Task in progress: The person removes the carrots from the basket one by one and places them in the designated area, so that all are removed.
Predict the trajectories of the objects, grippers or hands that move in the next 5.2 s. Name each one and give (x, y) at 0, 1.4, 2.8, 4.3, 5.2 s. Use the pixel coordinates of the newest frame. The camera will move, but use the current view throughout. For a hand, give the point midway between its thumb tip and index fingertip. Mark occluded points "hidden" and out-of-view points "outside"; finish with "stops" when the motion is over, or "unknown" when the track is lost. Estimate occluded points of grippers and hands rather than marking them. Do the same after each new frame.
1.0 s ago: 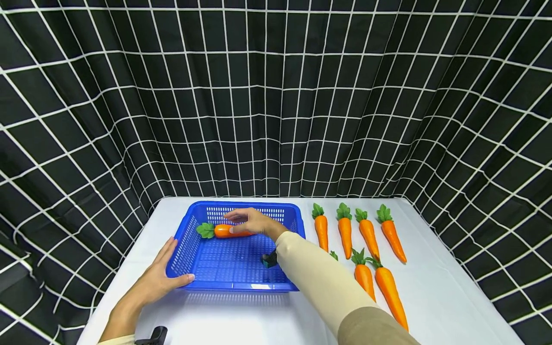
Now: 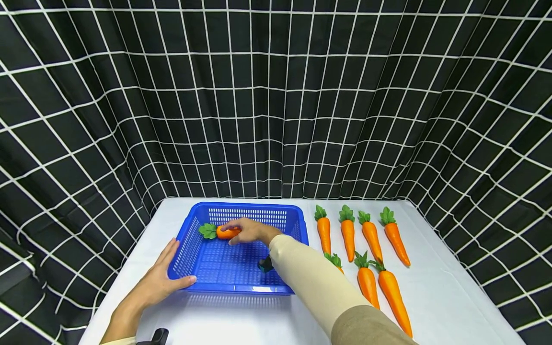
orange toy carrot with green leaves: (229, 232) (230, 245) (239, 217) (295, 204) (339, 208)
right hand: (230, 238) (231, 243) (245, 211) (307, 197) (353, 202)

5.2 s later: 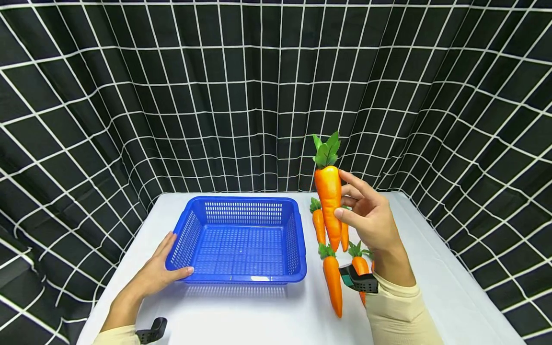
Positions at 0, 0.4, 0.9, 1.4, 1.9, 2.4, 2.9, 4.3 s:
orange toy carrot with green leaves: (329, 198) (349, 200) (380, 205) (408, 213) (419, 222) (423, 237) (418, 249) (410, 280)
right hand: (342, 192) (363, 195) (395, 200) (424, 209) (434, 218) (436, 232) (429, 243) (418, 275)

